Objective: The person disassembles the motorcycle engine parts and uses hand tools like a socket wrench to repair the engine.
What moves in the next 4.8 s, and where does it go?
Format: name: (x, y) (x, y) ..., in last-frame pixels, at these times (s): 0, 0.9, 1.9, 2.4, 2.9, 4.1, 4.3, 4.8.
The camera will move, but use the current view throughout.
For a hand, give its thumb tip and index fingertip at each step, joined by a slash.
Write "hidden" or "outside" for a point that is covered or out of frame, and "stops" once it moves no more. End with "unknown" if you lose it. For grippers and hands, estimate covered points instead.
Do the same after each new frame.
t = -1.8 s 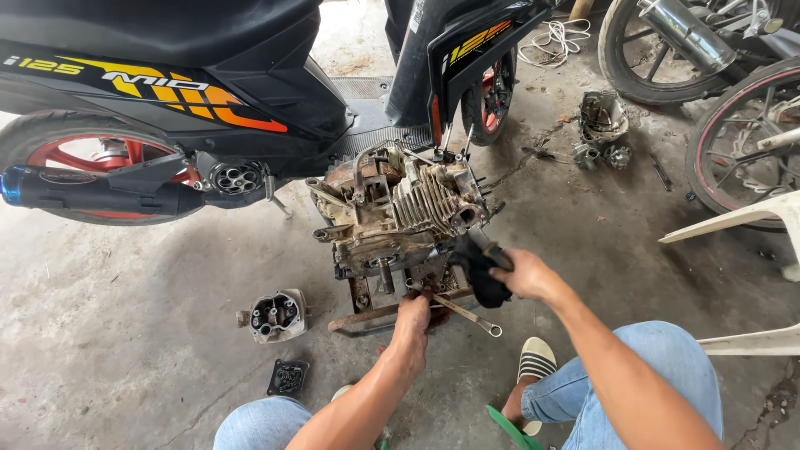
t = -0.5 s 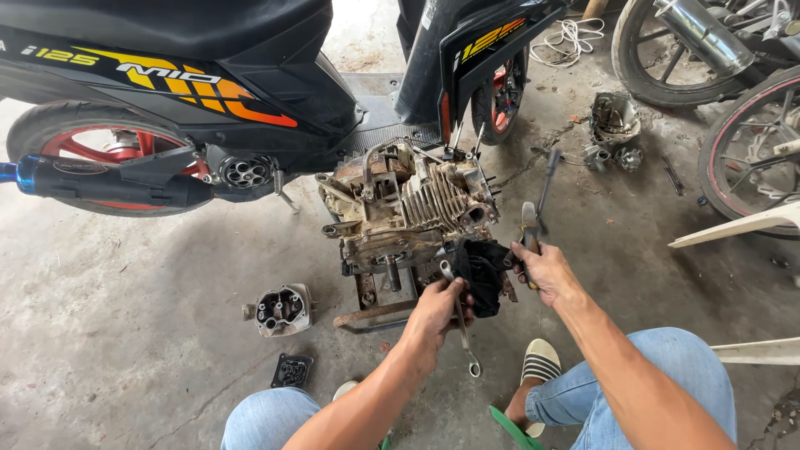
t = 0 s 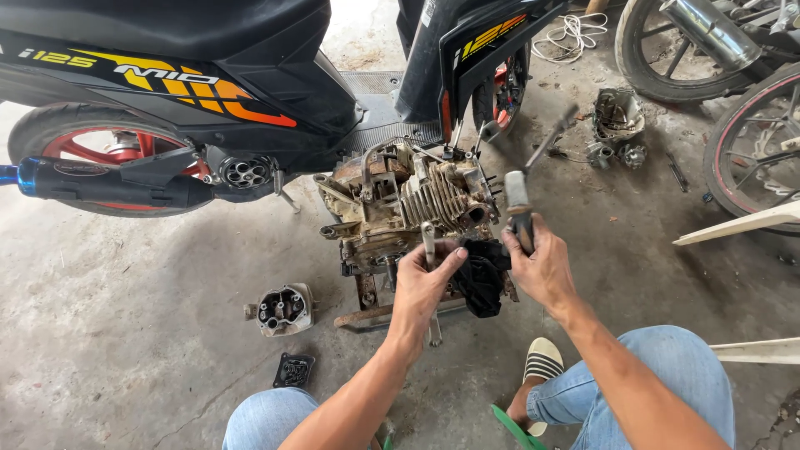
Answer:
silver ring spanner: (431, 283) (368, 281) (411, 270) (405, 261) (414, 259) (429, 278) (428, 283) (423, 288)
black rag: (482, 276) (476, 275) (516, 250) (564, 261) (511, 304) (511, 304) (511, 304) hidden
Y-shaped socket wrench: (522, 175) (348, 232) (404, 214) (415, 213) (428, 221) (530, 199) (525, 220) (500, 238)
left hand: (467, 254)/(458, 254) (367, 223)/(365, 219) (415, 214)/(420, 212) (416, 215)/(423, 217) (431, 227)/(439, 227) (436, 242)/(450, 243) (434, 248)/(449, 255) (450, 257)/(443, 260)
right hand: (506, 232)/(513, 230) (464, 282)/(485, 239) (515, 246)/(524, 232) (555, 260)/(569, 238) (521, 239)/(532, 247) (510, 231)/(505, 234) (500, 244)/(488, 262) (497, 262)/(496, 273)

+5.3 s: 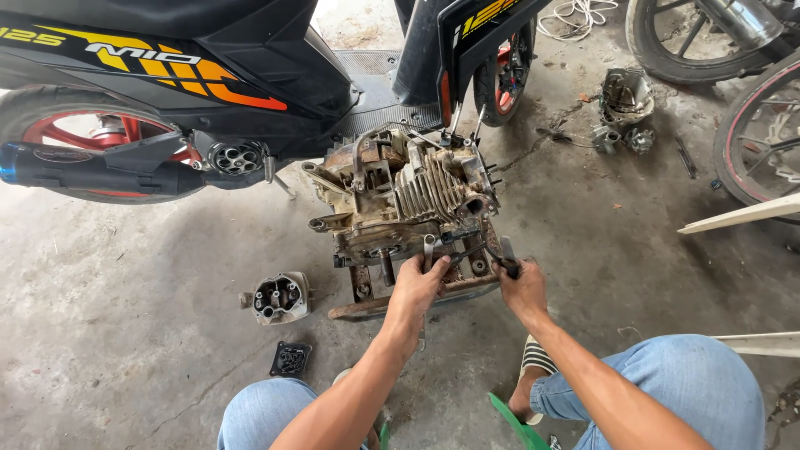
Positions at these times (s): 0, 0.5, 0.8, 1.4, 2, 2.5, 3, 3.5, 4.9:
silver ring spanner: (425, 285) (424, 317) (425, 317) (430, 317) (435, 315) (444, 305) (471, 275) (459, 265) (469, 261)
Y-shaped socket wrench: (484, 245) (471, 241) stops
left hand: (444, 259)/(447, 265) (428, 293)/(424, 288) (426, 301)/(421, 289) (431, 293)/(434, 285) (431, 288)/(436, 282) (431, 280)/(427, 278) (440, 279)/(441, 274) (428, 271)/(430, 262) (432, 269)/(433, 269)
right hand: (502, 263)/(502, 276) (502, 252)/(502, 246) (481, 250)/(485, 243) (478, 238)/(487, 232) (478, 233)/(485, 219) (470, 285)/(483, 290) (481, 277)/(483, 276) (481, 277)/(464, 261) (491, 266)/(480, 264)

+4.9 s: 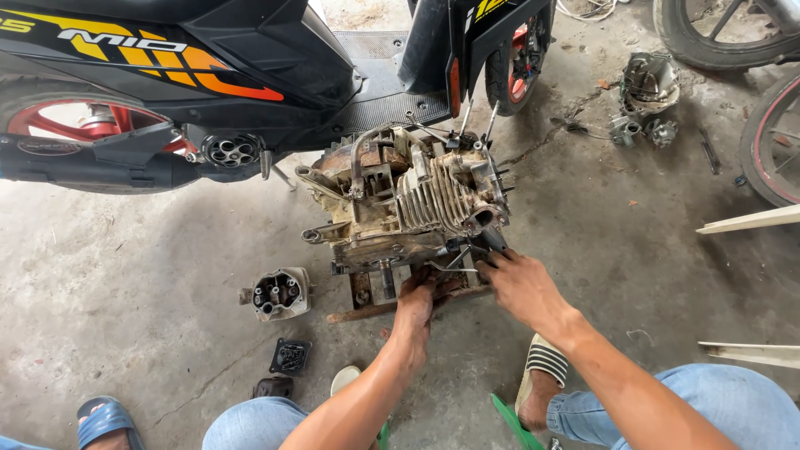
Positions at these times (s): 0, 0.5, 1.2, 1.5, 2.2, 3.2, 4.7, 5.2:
right hand: (493, 275)/(482, 272) (464, 276)/(459, 273) (484, 272)/(489, 255) (492, 271)/(487, 256) (489, 269)/(477, 263) (491, 265)/(479, 253) (489, 271)/(487, 271) (476, 279)/(466, 271)

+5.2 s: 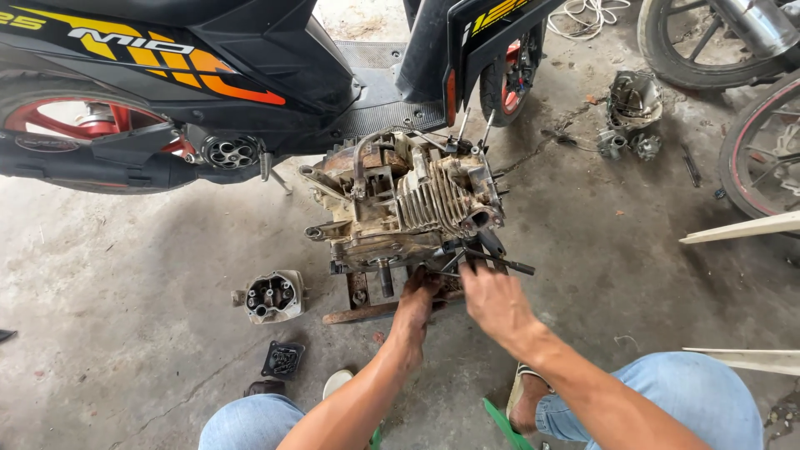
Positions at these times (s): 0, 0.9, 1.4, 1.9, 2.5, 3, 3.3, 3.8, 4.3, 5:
left hand: (438, 279)/(435, 272) (433, 292)/(434, 275) (436, 290)/(438, 280) (439, 282)/(428, 265) (434, 289)/(445, 271) (441, 287)/(442, 268) (438, 295)/(434, 269) (451, 274)/(436, 267) (449, 278)/(429, 270) (446, 294)/(433, 269)
right hand: (476, 279)/(466, 272) (460, 289)/(453, 289) (469, 281)/(463, 277) (456, 286)/(455, 283) (473, 281)/(475, 286) (475, 274)/(477, 272) (470, 275)/(477, 274) (482, 272)/(475, 272) (470, 287)/(465, 284) (479, 280)/(479, 278)

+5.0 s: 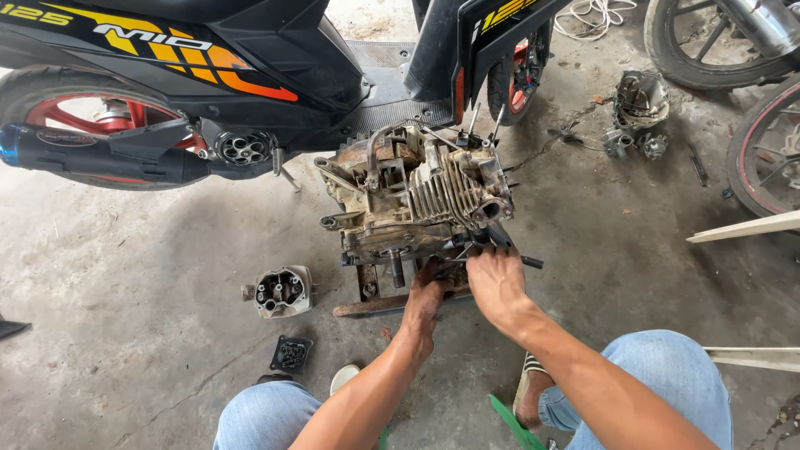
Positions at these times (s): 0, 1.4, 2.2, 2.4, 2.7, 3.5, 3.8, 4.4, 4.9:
left hand: (453, 286)/(440, 262) (466, 284)/(451, 262) (460, 287)/(451, 263) (464, 286)/(454, 263) (463, 288)/(453, 264) (422, 246)/(421, 239) (389, 235)/(352, 197) (391, 233)/(359, 199) (391, 236)/(360, 202)
right hand: (485, 274)/(485, 271) (463, 265)/(483, 268) (470, 262)/(486, 270) (471, 256)/(484, 268) (469, 262)/(484, 270) (470, 259)/(481, 267) (473, 268)/(488, 271) stops

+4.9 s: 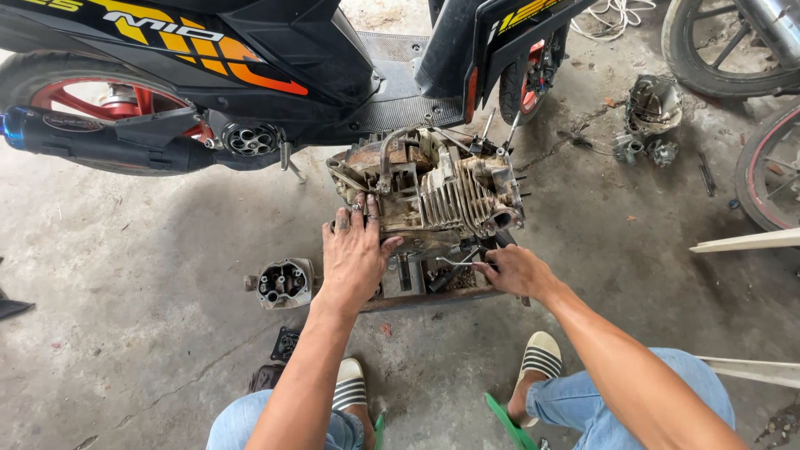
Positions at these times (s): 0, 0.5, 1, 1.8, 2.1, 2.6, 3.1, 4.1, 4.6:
left hand: (401, 236)/(371, 199) (398, 238)/(368, 202) (412, 243)/(404, 192) (410, 247)/(413, 196) (411, 248)/(415, 195) (418, 250)/(413, 194) (421, 253)/(413, 199) (414, 251)/(415, 197) (405, 249)/(416, 198)
right hand: (479, 269)/(491, 274) (489, 271)/(503, 279) (473, 272)/(480, 287) (479, 271)/(486, 276) (474, 270)/(486, 276) (464, 269)/(484, 269) (467, 269)/(491, 275) (477, 266)/(485, 272) (474, 268)/(492, 271)

